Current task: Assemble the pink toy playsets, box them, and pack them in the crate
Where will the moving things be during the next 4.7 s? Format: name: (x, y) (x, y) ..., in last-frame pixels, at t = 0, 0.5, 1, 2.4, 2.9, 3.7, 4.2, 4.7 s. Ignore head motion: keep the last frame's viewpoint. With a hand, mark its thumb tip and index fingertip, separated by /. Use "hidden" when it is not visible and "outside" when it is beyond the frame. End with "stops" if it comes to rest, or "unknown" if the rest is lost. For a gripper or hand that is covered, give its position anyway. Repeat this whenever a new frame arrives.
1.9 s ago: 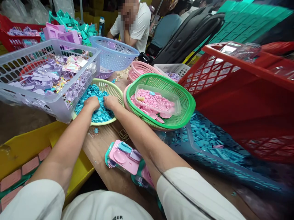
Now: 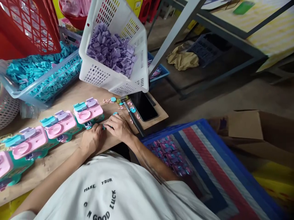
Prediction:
handful of teal round parts: (103, 127) (95, 129) (97, 135) (96, 131) hidden hidden (91, 141) (60, 151)
teal round cap: hidden hidden hidden (100, 128) (98, 108) (96, 110) (98, 113) (98, 113)
left hand: (100, 130)/(102, 127) (104, 125)/(105, 128) (99, 122)/(107, 131) (98, 117)/(100, 127) (99, 127)/(96, 114) (101, 133)/(102, 125) (100, 137)/(100, 142) (60, 142)/(70, 142)
right hand: (104, 125)/(104, 127) (107, 121)/(104, 123) (94, 110)/(95, 113) (98, 128)/(96, 128) (97, 111)/(96, 110) (97, 115)/(95, 113) (102, 133)/(99, 132) (62, 138)/(59, 139)

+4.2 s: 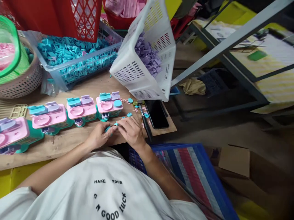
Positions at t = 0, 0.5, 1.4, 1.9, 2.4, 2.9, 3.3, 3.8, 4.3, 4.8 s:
handful of teal round parts: (107, 129) (80, 129) (80, 134) (83, 134) (82, 130) (86, 127) (86, 126) (84, 128) (80, 138) (92, 138)
left hand: (118, 127)/(115, 133) (86, 120)/(89, 124) (84, 122)/(91, 127) (85, 127)/(91, 128) (82, 120)/(85, 134) (90, 123)/(94, 116) (91, 126)/(92, 115) (89, 126)/(92, 117) (78, 137)/(85, 124) (102, 136)/(103, 137)
right hand: (118, 125)/(115, 123) (86, 117)/(82, 118) (86, 110)/(89, 112) (85, 132)/(84, 127) (86, 131)/(82, 127) (91, 110)/(90, 107) (91, 111)/(88, 107) (92, 114)/(87, 110) (79, 141)/(79, 135) (129, 118)/(127, 114)

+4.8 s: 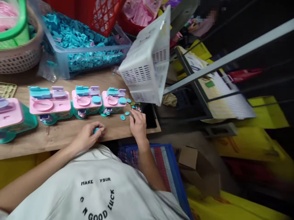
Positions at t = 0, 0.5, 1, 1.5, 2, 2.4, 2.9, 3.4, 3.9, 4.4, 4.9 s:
handful of teal round parts: (96, 130) (86, 130) (75, 131) (67, 130) (69, 132) (69, 130) (54, 127) hidden hidden hidden (72, 130)
teal round cap: hidden hidden hidden hidden hidden (67, 128) (63, 107) (57, 109) (59, 106) (59, 106) (57, 109)
left hand: (107, 129)/(106, 130) (119, 122)/(120, 121) (74, 129)/(72, 137) (73, 119)/(73, 127) (66, 119)/(76, 122) (72, 128)/(74, 126) (62, 120)/(67, 115) (66, 124)/(62, 109) (67, 124)/(63, 108) (69, 124)/(61, 105) (77, 130)/(80, 120)
right hand: (129, 115)/(127, 111) (129, 115)/(127, 117) (60, 109)/(63, 113) (60, 110)/(62, 113) (70, 138)/(70, 134) (73, 128)/(71, 126) (67, 109)/(66, 108) (64, 111)/(61, 110) (65, 109)/(63, 107) (64, 111)/(60, 110) (102, 122)/(98, 119)

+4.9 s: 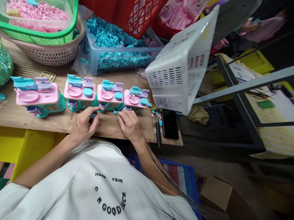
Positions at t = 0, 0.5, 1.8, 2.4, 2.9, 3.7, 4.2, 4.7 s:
pink and teal toy playset: (38, 97) (38, 97) (38, 97) (38, 97) (38, 97) (29, 96) (29, 102) (40, 90)
handful of teal round parts: (93, 116) (93, 125) (14, 108) hidden hidden hidden hidden hidden
left hand: (98, 117)/(102, 109) (97, 125)/(100, 120) (16, 104)/(25, 95) (40, 110)/(42, 100) (52, 115)/(54, 106) (40, 111)/(39, 101) (50, 115)/(53, 106) (130, 52)/(138, 49)
right hand: (120, 117)/(117, 113) (103, 120)/(102, 120) (45, 100)/(51, 105) (46, 97)/(43, 96) (45, 102)/(47, 102) (41, 107)/(39, 104) (83, 87)/(80, 80) (119, 61)/(115, 58)

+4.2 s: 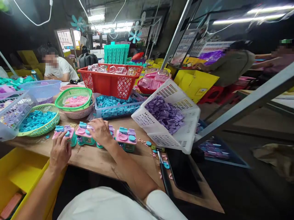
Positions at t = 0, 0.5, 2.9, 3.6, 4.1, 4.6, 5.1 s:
pink and teal toy playset: (64, 135) (73, 132) stops
bunch of clear plastic covers: hidden hidden (113, 74) (122, 71) (129, 61) (180, 115) (189, 159)
clear plastic cover: hidden hidden hidden hidden hidden (136, 126) (154, 156)
left hand: (70, 142)/(72, 137) (109, 112)/(114, 110) (110, 83)/(105, 70) (111, 67)/(112, 63) (116, 59)/(122, 62) (127, 130)/(137, 122) (149, 149)/(157, 148)
right hand: (88, 128)/(88, 125) (108, 115)/(108, 113) (115, 83)/(118, 78) (136, 69)/(134, 70) (148, 63)/(141, 58) (168, 124)/(190, 119) (171, 167)/(174, 158)

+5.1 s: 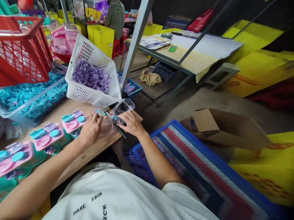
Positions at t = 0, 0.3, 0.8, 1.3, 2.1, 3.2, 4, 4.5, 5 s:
pink and teal toy playset: (74, 123) (74, 123) (74, 123) (80, 125) (91, 134) (91, 135) stops
clear plastic cover: (105, 126) (106, 128) (98, 137) (103, 141) (89, 135) (84, 135) (84, 135) (86, 135) (87, 136)
left hand: (99, 125)/(103, 118) (107, 137)/(108, 133) (92, 134)/(93, 139) (79, 130)/(75, 113) (98, 148)/(79, 120) (98, 143)/(84, 121) (100, 144)/(85, 121) (98, 143)/(91, 129) (96, 143)/(90, 130)
right hand: (117, 124)/(116, 117) (116, 127)/(117, 113) (108, 147)/(110, 124) (105, 152)/(98, 130) (92, 146)/(76, 125) (91, 145)/(71, 130) (90, 148)/(74, 131) (92, 147)/(75, 131) (93, 146)/(77, 132)

